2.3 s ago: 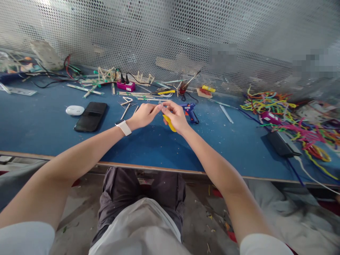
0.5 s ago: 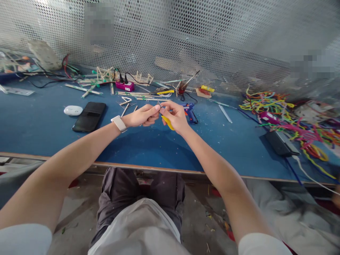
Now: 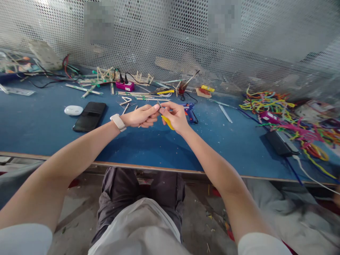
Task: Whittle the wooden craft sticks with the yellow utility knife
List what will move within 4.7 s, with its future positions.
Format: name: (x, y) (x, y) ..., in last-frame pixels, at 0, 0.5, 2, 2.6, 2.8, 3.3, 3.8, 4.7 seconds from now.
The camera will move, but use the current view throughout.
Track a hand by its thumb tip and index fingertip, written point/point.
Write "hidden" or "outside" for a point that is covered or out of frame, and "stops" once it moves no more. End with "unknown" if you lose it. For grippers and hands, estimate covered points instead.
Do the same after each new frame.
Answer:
left hand: (162, 104)/(149, 116) (161, 105)/(148, 117) (161, 112)/(148, 119) (163, 116)/(146, 120) (163, 115)/(146, 120) (164, 116)/(150, 121) (164, 115)/(155, 124) (166, 114)/(153, 122)

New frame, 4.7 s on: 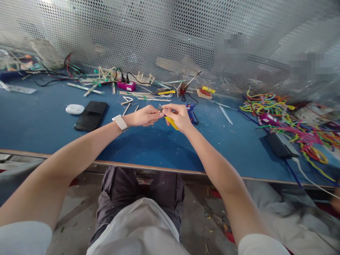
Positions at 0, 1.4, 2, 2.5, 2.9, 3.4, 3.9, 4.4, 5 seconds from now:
yellow utility knife: (169, 120) (168, 115) (172, 112) (169, 114) (171, 112) (170, 110) (171, 110) (172, 109) (167, 113)
thin wooden craft stick: (161, 112) (163, 110) hidden hidden hidden hidden hidden (153, 118) (159, 116)
left hand: (167, 114)/(155, 122) (161, 110)/(150, 118) (160, 109)/(149, 117) (160, 109)/(152, 117) (159, 107)/(157, 113) (158, 108)/(161, 108) (159, 109)/(159, 114) (158, 104)/(159, 104) (163, 108)/(161, 109)
right hand: (160, 110)/(160, 110) (167, 103)/(166, 115) (177, 100)/(171, 116) (156, 111)/(169, 120) (164, 111)/(168, 115) (163, 106)/(166, 114) unknown

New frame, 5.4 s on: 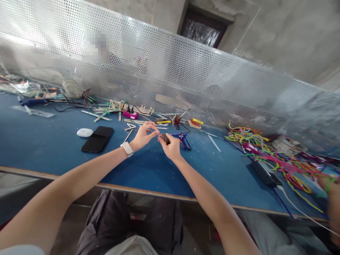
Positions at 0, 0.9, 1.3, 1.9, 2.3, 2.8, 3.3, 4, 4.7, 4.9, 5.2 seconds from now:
thin wooden craft stick: (159, 135) (161, 142) (163, 138) (160, 141) (158, 139) (154, 131) (156, 129) (159, 134) (154, 134) stops
left hand: (159, 131)/(157, 133) (155, 132)/(155, 136) (160, 141)/(160, 142) (162, 143)/(160, 146) (160, 140)/(157, 144) (155, 134)/(152, 139) (155, 134)/(153, 138) (157, 134)/(156, 138) (157, 135)/(154, 140) stops
right hand: (158, 137)/(158, 139) (161, 134)/(161, 136) (162, 132)/(163, 135) (160, 134)/(161, 137) (161, 133)/(161, 136) (162, 133)/(163, 137) (163, 134)/(166, 131) (161, 134)/(158, 136) (158, 136)/(158, 134) stops

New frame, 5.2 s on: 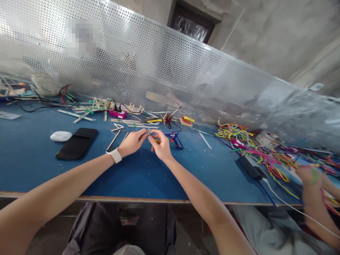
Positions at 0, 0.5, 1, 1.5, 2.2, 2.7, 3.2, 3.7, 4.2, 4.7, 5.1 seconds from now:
yellow utility knife: (156, 139) (155, 145) stops
left hand: (147, 135)/(143, 139) (148, 136)/(145, 139) (149, 137)/(145, 140) (150, 136)/(146, 142) (153, 138)/(151, 140) (152, 138)/(151, 140) (152, 137)/(151, 139) (153, 138)/(151, 140) stops

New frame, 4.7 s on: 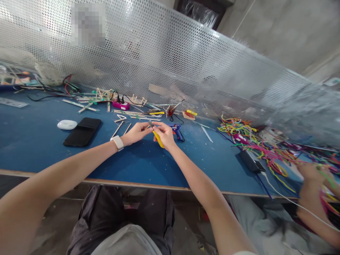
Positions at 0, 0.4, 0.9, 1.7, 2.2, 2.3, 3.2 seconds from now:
left hand: (156, 128)/(153, 132) (156, 129)/(151, 132) (155, 129)/(153, 132) (155, 130)/(152, 133) (154, 130)/(151, 133) (155, 130)/(152, 134) (156, 130)/(145, 134)

